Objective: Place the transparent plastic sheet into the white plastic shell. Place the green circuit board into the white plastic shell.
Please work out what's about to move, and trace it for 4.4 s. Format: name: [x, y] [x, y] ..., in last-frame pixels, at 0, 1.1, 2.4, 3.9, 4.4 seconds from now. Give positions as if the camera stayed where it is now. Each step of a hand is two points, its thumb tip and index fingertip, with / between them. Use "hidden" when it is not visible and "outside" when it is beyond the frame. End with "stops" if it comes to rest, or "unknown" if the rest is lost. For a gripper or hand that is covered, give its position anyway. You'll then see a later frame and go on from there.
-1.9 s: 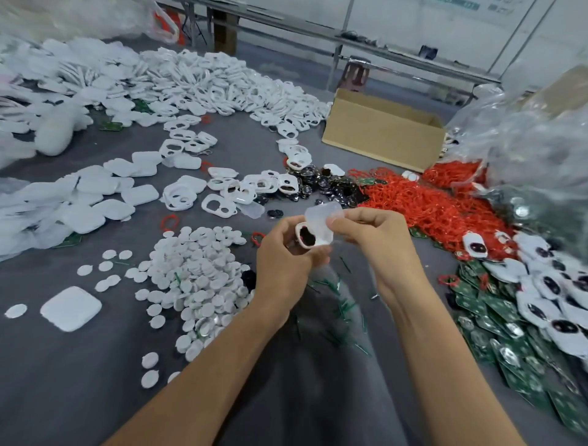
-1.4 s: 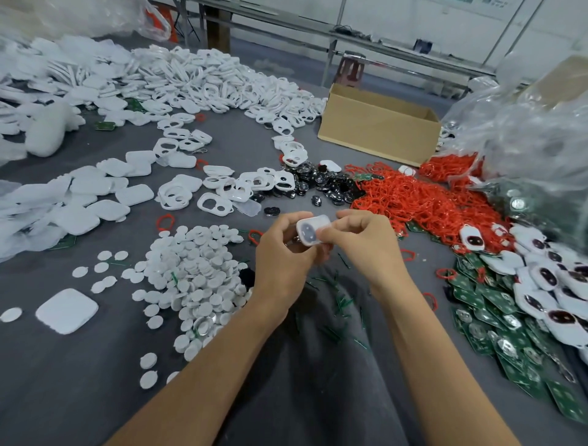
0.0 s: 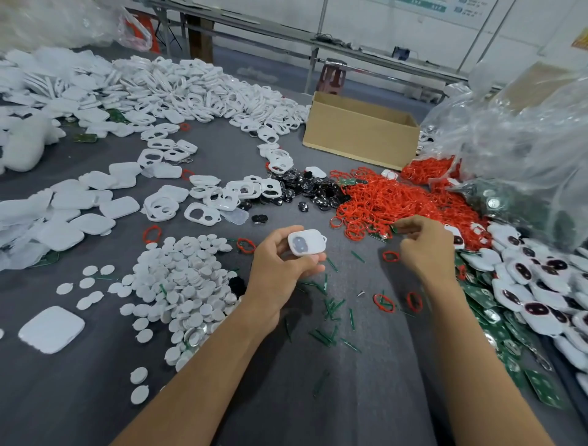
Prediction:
green circuit board: hidden [385, 235] [308, 247] hidden hidden
white plastic lid: [92, 224] [92, 224] [92, 224] [92, 224] [95, 205]
right hand: [414, 246]/[395, 225] [392, 230]/[388, 227] [319, 250]/[319, 240] [140, 209]/[134, 212] [105, 207]/[113, 202]

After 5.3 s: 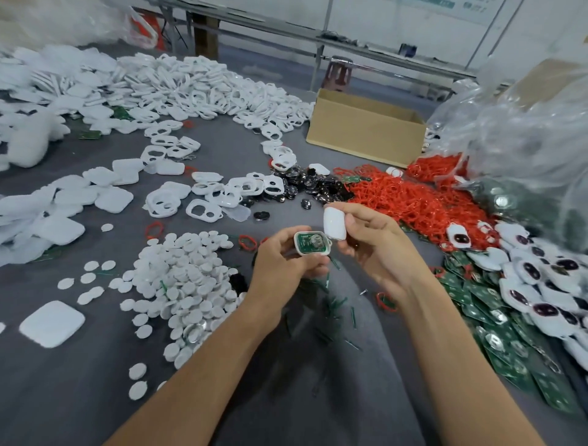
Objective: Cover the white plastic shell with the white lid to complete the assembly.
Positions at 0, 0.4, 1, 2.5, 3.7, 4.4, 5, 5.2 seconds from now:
white plastic shell with black window: [312, 243] [312, 243] [313, 246] [318, 247] [318, 233] [326, 243] [309, 245] [312, 244]
white plastic lid: [334, 223] [334, 227] [316, 243] [319, 245] [319, 228] [326, 241] hidden hidden
left hand: [324, 260]/[314, 233] [325, 259]/[315, 233] [326, 260]/[318, 235] [308, 240]/[318, 238] [307, 229]/[310, 217] [313, 232]/[329, 232] [291, 218]/[305, 236] [293, 217]/[307, 227]
right hand: [339, 218]/[324, 208] [340, 219]/[326, 215] [325, 229]/[312, 228] [324, 234]/[322, 241] [316, 231]/[314, 217] [328, 224]/[319, 224] [318, 234]/[304, 243] [320, 233]/[307, 234]

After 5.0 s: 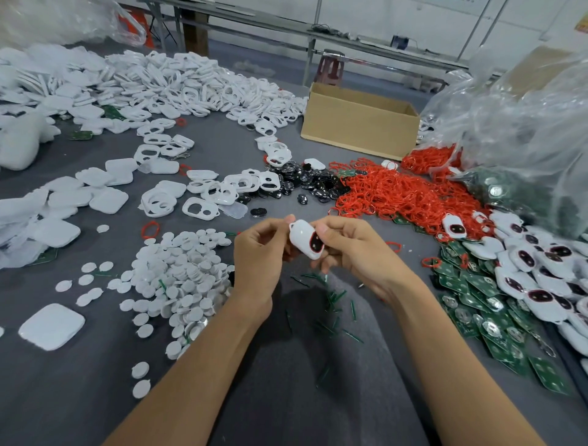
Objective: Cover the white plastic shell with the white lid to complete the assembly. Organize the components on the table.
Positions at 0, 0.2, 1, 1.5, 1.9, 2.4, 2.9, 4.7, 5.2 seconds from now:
white plastic shell with black window: [307, 239] [309, 238] [306, 233] [323, 223] [329, 222] [317, 228] [485, 253] hidden hidden
pile of white round buttons: [181, 286] [181, 286] [181, 286] [181, 286] [181, 286] [181, 286] [181, 286] hidden [171, 271]
handful of black oval pieces: hidden hidden hidden hidden hidden hidden hidden [258, 251] [255, 271]
left hand: [288, 213]/[302, 231] [290, 212]/[304, 221] [309, 242]/[312, 233] [299, 253]/[294, 221] [280, 254]/[293, 217] [281, 249]/[289, 215] [286, 240]/[275, 204] unknown
right hand: [316, 228]/[302, 238] [317, 227]/[304, 228] [318, 227]/[305, 220] [318, 235]/[315, 219] [324, 233]/[319, 217] [312, 237]/[308, 220] [489, 252]/[476, 238] unknown

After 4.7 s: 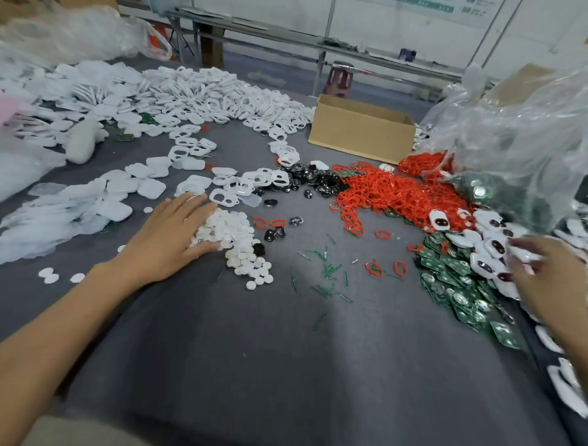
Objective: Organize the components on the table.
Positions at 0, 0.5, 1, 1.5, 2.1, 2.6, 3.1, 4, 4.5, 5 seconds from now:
pile of white round buttons: hidden [200, 243] [202, 241] [203, 235] [219, 231] stops
handful of black oval pieces: [268, 239] [266, 251] [276, 233] [286, 230] [304, 251] [326, 252] stops
bunch of white shell frames: [241, 185] [241, 185] [241, 185] [241, 185] [228, 181] [221, 181] [210, 179] [198, 176] [216, 177] [216, 177]
pile of black oval pieces: [314, 180] [314, 180] [314, 180] [314, 180] [314, 180] [300, 181] [291, 183] [298, 186] [298, 196] [291, 204]
single white shell frame: [280, 178] [280, 178] [280, 178] [280, 178] [279, 177] [294, 174] [278, 173] [290, 177] [297, 179] [296, 217]

